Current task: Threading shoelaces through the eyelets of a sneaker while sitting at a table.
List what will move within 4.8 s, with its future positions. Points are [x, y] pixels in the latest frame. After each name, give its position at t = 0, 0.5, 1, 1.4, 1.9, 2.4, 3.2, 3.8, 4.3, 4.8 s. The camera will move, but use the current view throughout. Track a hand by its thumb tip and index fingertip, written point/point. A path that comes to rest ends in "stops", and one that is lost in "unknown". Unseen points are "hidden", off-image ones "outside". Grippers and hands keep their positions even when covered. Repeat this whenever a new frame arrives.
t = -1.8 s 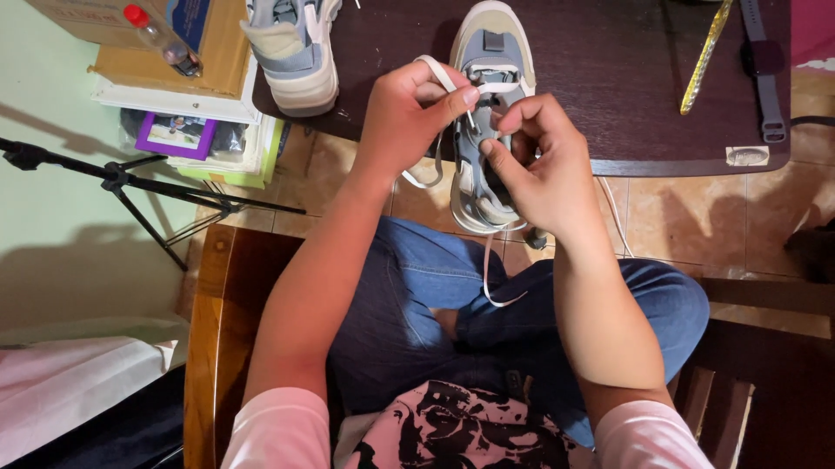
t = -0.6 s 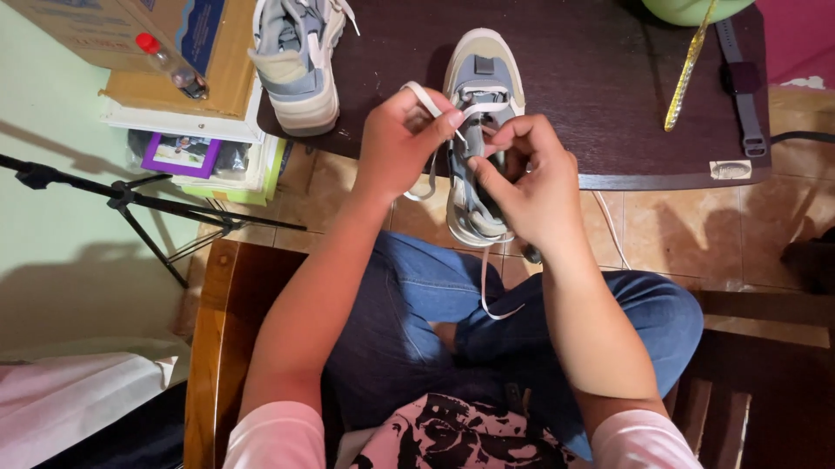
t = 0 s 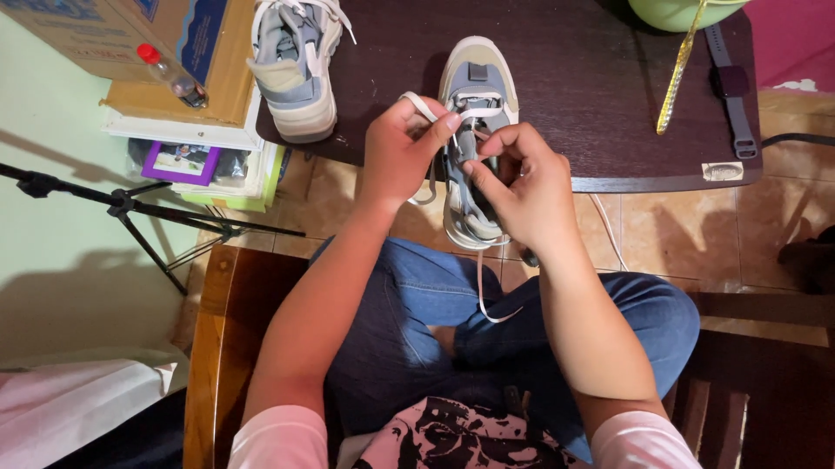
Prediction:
grey and cream sneaker: [476, 137] [477, 136] [478, 134] [482, 119] [481, 143] [486, 139] [479, 145] [482, 138] [485, 137] [485, 110]
white shoelace: [428, 111] [434, 115] [434, 123] [441, 128] [500, 206] [552, 274] [474, 191] [474, 191] [468, 188] [540, 199]
left hand: [460, 117]/[449, 115] [465, 125]/[453, 122] [465, 133]/[459, 124] [474, 172]/[459, 113] [481, 161]/[442, 112] [480, 168]/[450, 122] [453, 157]/[440, 142] [467, 157]/[448, 146] [485, 147]/[466, 129] [544, 163]/[595, 140]
right hand: [472, 165]/[488, 153] [472, 163]/[486, 152] [467, 155]/[463, 150] [480, 140]/[483, 137] unknown

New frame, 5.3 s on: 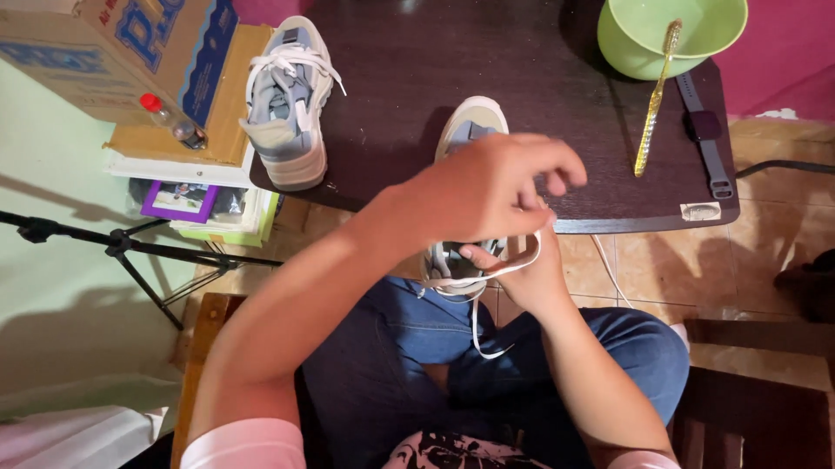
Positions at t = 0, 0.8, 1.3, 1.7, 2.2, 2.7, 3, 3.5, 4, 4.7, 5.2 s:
grey and cream sneaker: [470, 176] [466, 199] [466, 205] [464, 206] [466, 207] [464, 211] [468, 210] [465, 209] [461, 208] [452, 211] [454, 207]
white shoelace: [519, 263] [504, 189] [570, 197] [590, 208] [585, 219] [507, 282] [483, 229] [511, 238] [500, 339] [427, 262] [399, 273]
left hand: [541, 216]/[573, 181] [449, 237]/[450, 194] [437, 253]/[449, 216] [432, 249]/[449, 229] [433, 244]/[433, 223] [449, 218]/[455, 185] [457, 207]/[458, 178] [447, 217]/[448, 196] [467, 226]/[462, 205] [453, 267]/[465, 245] [436, 250]/[457, 250]
right hand: [459, 244]/[503, 183] [547, 145]/[527, 140] [725, 148]/[709, 157] [752, 189]/[752, 187] [717, 178]/[742, 182] [651, 264]/[634, 238] [500, 247]/[509, 211] [536, 273]/[538, 287] outside [429, 324]/[430, 245] [404, 318]/[399, 281]

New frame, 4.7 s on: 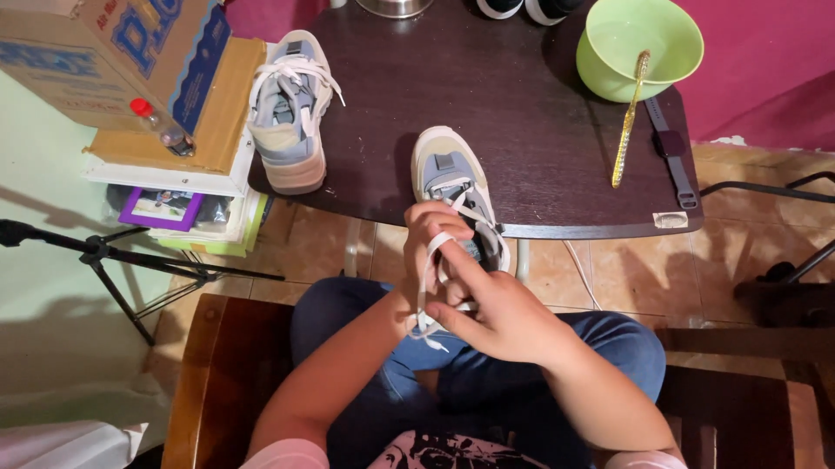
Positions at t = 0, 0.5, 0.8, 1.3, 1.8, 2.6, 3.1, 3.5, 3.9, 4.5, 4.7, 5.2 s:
grey and cream sneaker: [457, 206] [458, 203] [462, 209] [461, 220] [473, 201] [484, 201] stops
white shoelace: [433, 254] [410, 262] [439, 273] [405, 239] [460, 210] [596, 197] [567, 177] [545, 170] [546, 189] [572, 308] [519, 227] [512, 187]
left hand: [460, 256]/[469, 237] [444, 240]/[461, 242] [412, 217]/[427, 219] [424, 241]/[371, 184] [396, 212]/[376, 219] [476, 216]/[464, 168] [473, 218]/[460, 212] [383, 230]/[379, 241] [412, 271]/[408, 272] [548, 342]/[585, 332] [488, 261]/[511, 265] [491, 208]/[469, 182]
right hand: [437, 312]/[436, 237] [415, 304]/[411, 268] [467, 318]/[502, 276] [486, 294]/[513, 288] [485, 269]/[515, 275] [748, 163]/[765, 132] [707, 162]/[709, 148] [779, 147]/[780, 135] [754, 166]/[750, 170] outside [768, 232]/[720, 211] [565, 173]/[558, 147]

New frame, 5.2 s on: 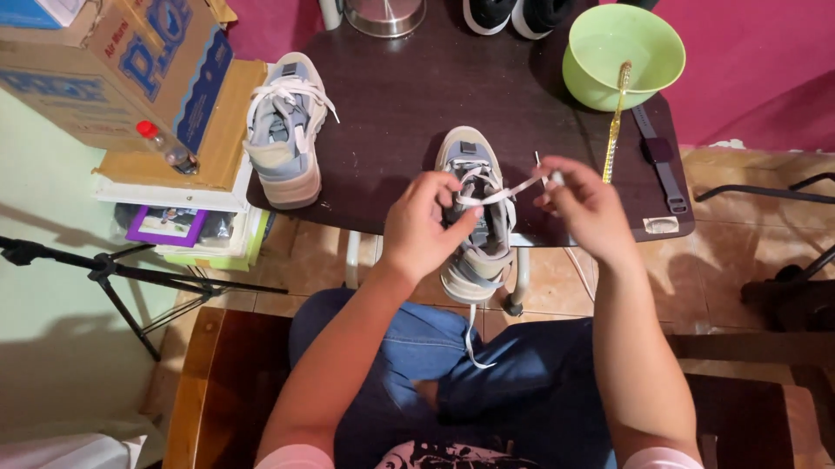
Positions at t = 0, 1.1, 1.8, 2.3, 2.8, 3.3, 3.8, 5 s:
grey and cream sneaker: [472, 215] [474, 211] [470, 216] [470, 216] [473, 213] [470, 214] [474, 223] [475, 233]
white shoelace: [498, 195] [519, 262] [457, 203] [471, 188] [477, 217] [477, 217] [477, 217] [481, 239]
left hand: [477, 217]/[455, 191] [471, 234]/[463, 201] [447, 233]/[436, 163] [423, 170]/[425, 185] [483, 227]/[448, 175] [446, 244]/[442, 203] [451, 257]/[450, 226] [449, 265]/[454, 247]
right hand: [549, 182]/[542, 157] outside/[686, 459] [515, 199]/[481, 186] [504, 184]/[500, 175] [490, 230]/[493, 171] [512, 237]/[501, 206] [495, 260]/[505, 242] [502, 225]/[501, 220]

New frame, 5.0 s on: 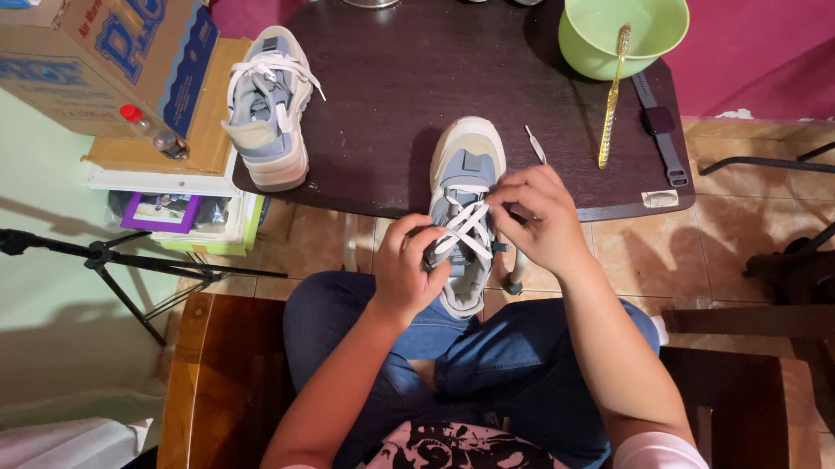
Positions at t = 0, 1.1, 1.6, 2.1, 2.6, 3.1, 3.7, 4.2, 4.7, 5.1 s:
grey and cream sneaker: [465, 215] [434, 189] [407, 177] [425, 196] [421, 193] [426, 199] stops
white shoelace: [467, 221] [481, 214] [551, 206] [483, 131] [463, 171] [476, 171] [472, 150] [465, 145] stops
left hand: [438, 249]/[442, 230] [396, 225]/[400, 202] [366, 211]/[373, 180] [399, 218]/[397, 180] [413, 202]/[407, 156] [435, 189]/[421, 178] [430, 177]/[429, 173] [429, 180]/[429, 178] [428, 188]/[428, 170] [432, 182]/[427, 183]
right hand: [490, 206]/[489, 200] [550, 221]/[535, 213] [830, 278]/[820, 300] outside [480, 159]/[476, 152] [454, 186]/[459, 173] [455, 166]/[455, 147] [452, 169]/[445, 157] [450, 167]/[448, 139] [447, 171]/[444, 147]

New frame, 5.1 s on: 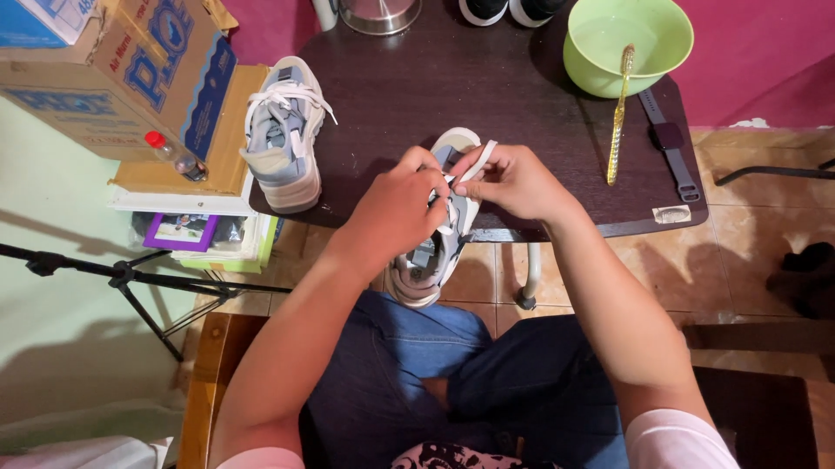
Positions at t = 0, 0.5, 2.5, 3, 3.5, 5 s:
white shoelace: [472, 167] [474, 167] hidden [441, 262] [440, 250] [435, 224]
right hand: [456, 192]/[453, 168] [455, 190]/[454, 173] [428, 246]/[460, 182] [429, 237]/[452, 196] [430, 239]/[453, 202] [451, 216]/[440, 201]

